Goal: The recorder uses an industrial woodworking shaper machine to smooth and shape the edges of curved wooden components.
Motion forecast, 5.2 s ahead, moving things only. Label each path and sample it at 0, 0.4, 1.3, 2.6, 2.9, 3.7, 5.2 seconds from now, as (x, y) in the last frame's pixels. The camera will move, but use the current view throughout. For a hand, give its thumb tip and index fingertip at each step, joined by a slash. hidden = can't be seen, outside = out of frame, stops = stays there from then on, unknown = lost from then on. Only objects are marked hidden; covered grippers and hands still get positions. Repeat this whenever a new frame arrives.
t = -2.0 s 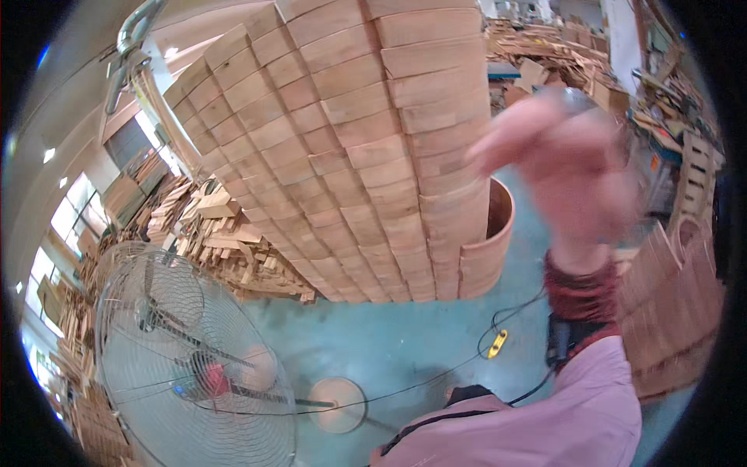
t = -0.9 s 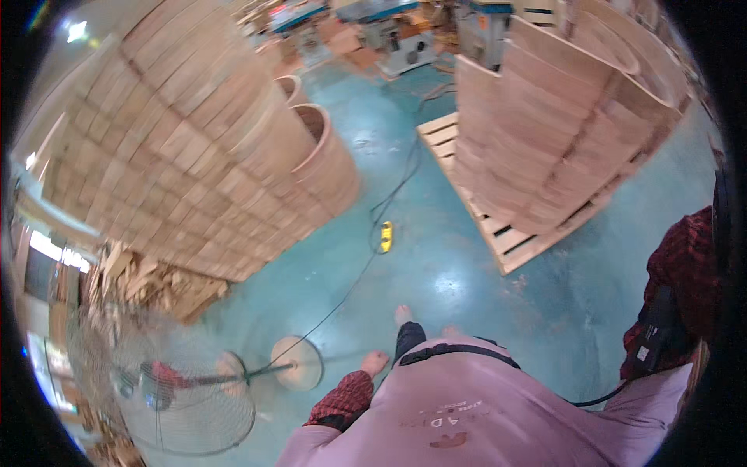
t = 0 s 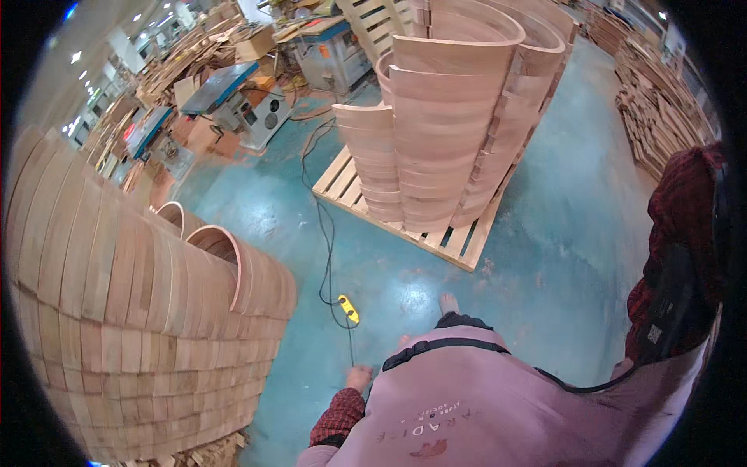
curved semicircular wooden piece: (504, 49) (504, 49) outside (273, 128) (250, 143) (220, 132) (209, 107)
left hand: (372, 369)/(370, 373) (375, 350)/(372, 353) (364, 272)/(361, 279) (224, 181)/(223, 176) (217, 177)/(211, 176) (198, 137)/(199, 133) (206, 94)/(209, 96)
right hand: (635, 367)/(675, 302) (589, 27)/outside (456, 28)/(464, 10) (292, 78)/(291, 85) (283, 97)/(290, 100) (242, 122)/(257, 121) (234, 101)/(243, 98)

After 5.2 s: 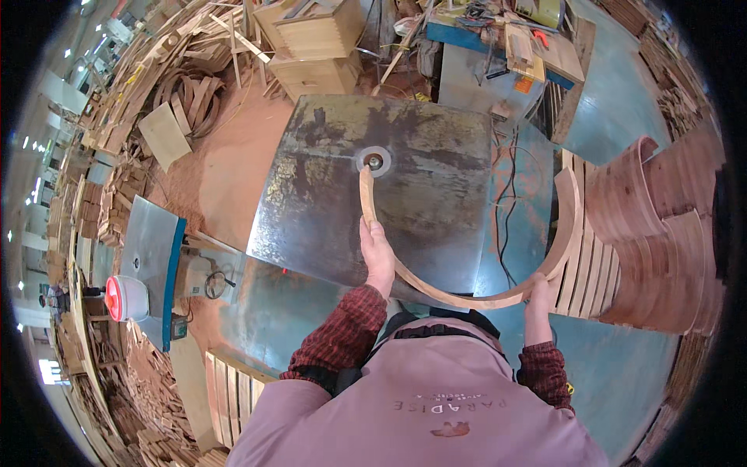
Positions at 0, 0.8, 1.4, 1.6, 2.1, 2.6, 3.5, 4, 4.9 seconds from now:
curved semicircular wooden piece: (473, 302) (471, 289) (473, 279) (473, 272) (467, 253) (465, 236) (429, 197) (414, 180) (365, 175)
left hand: (374, 223)/(364, 217) (371, 205)/(362, 199) (372, 193)/(362, 189) (373, 186)/(364, 182) (369, 170)/(364, 164) (365, 152)/(362, 150) (329, 127)/(328, 129) (312, 120)/(310, 125) (261, 161)/(265, 163)
right hand: (537, 275)/(549, 264) (536, 266)/(551, 254) (536, 255)/(548, 244) (535, 250)/(546, 240) (532, 233)/(544, 224) (527, 219)/(543, 210) (494, 175)/(518, 174) (474, 150)/(497, 149) (412, 118)/(427, 108)

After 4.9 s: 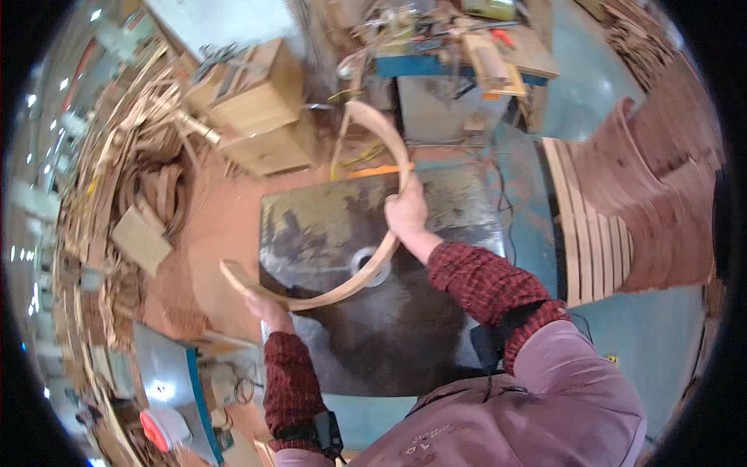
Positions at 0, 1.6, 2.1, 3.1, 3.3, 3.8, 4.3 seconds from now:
curved semicircular wooden piece: (364, 276) (397, 331) (399, 326) (421, 386) (426, 392) (432, 403) (415, 419)
left hand: (247, 288)/(252, 284) (407, 343)/(391, 339) (409, 348)/(397, 348) (418, 409)/(407, 404) (414, 417)/(409, 415) (412, 432)/(408, 427) (398, 434)/(388, 437)
right hand: (397, 196)/(410, 176) (371, 262)/(371, 239) (303, 213)/(289, 194) (371, 252)/(356, 226) (384, 261)/(370, 233) (409, 279)/(398, 250) (410, 283)/(412, 249)

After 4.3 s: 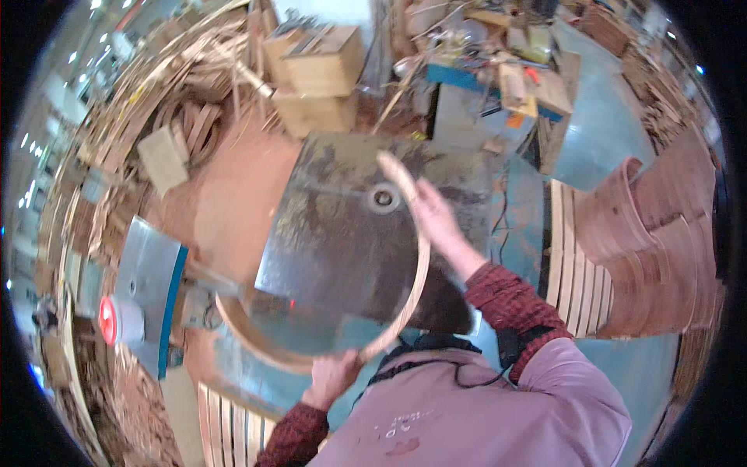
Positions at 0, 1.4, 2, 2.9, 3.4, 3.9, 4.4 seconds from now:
curved semicircular wooden piece: (385, 339) (540, 233) (526, 224) (526, 223) (526, 229) (513, 231) (498, 225)
left hand: (362, 360)/(352, 361) (455, 197)/(458, 177) (451, 183)/(451, 167) (444, 180)/(443, 165) (428, 185)/(430, 169) (408, 195)/(407, 175) (389, 201)/(386, 182)
right hand: (415, 204)/(421, 184) (553, 320)/(553, 312) (534, 349)/(542, 337) (533, 346)/(538, 334) (527, 347)/(532, 335) (529, 330)/(525, 325) (523, 323)/(521, 317)

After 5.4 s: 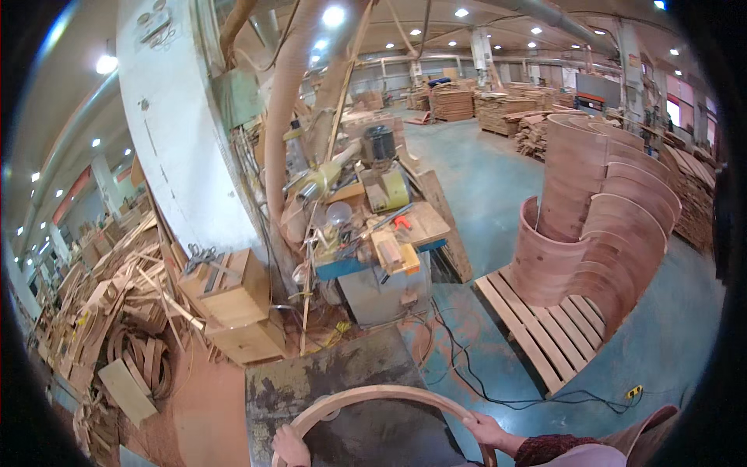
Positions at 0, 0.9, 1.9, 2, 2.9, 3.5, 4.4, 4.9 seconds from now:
curved semicircular wooden piece: (379, 392) (374, 396) (348, 403) (345, 403) (332, 407) (290, 414) (235, 404) (238, 415)
left hand: (297, 435)/(288, 429) (282, 459)/(273, 452) outside (263, 466)/outside (265, 464)/outside outside outside outside
right hand: (465, 421)/(464, 416) (432, 411)/(435, 408) (400, 411)/(405, 407) (405, 414)/(409, 407) (415, 423)/(415, 413) (367, 417)/(367, 406) (298, 393)/(297, 385) (309, 387)/(305, 382)

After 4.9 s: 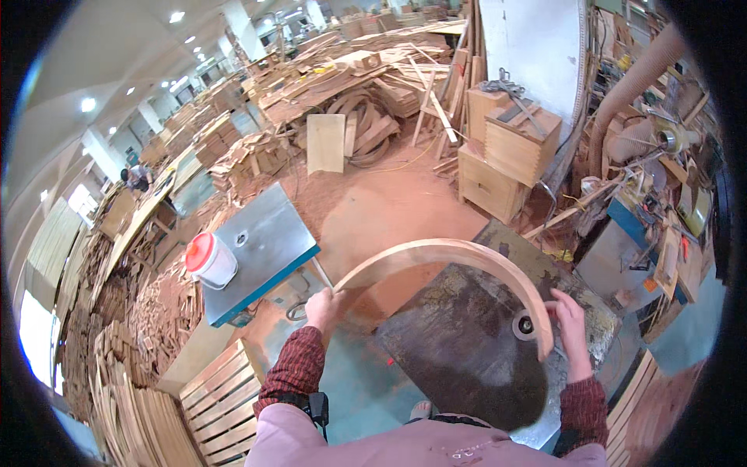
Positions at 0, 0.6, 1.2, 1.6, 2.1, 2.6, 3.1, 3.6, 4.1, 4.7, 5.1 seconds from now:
curved semicircular wooden piece: (449, 250) (517, 385) (519, 451) (509, 462) (520, 463) (529, 459) (539, 450) (547, 437) (555, 423) (561, 392) (551, 360)
left hand: (346, 294)/(334, 301) (432, 350)/(419, 341) (466, 353)/(458, 331) (480, 361)/(473, 348) (504, 355)/(499, 343) (513, 350)/(506, 337) (521, 336)/(515, 323) (530, 318)/(524, 308) (537, 301)/(533, 297) (536, 270)/(532, 270) (520, 245)/(514, 247)
right hand: (554, 305)/(550, 294) (587, 375)/(597, 363) (583, 425)/(589, 419) (580, 447)/(586, 441) (575, 459)/(587, 454) (579, 457)/(589, 452) (586, 449)/(595, 442) (590, 439)/(599, 433) (596, 426)/(603, 422) (608, 390)/(614, 388) (608, 359)/(617, 357)

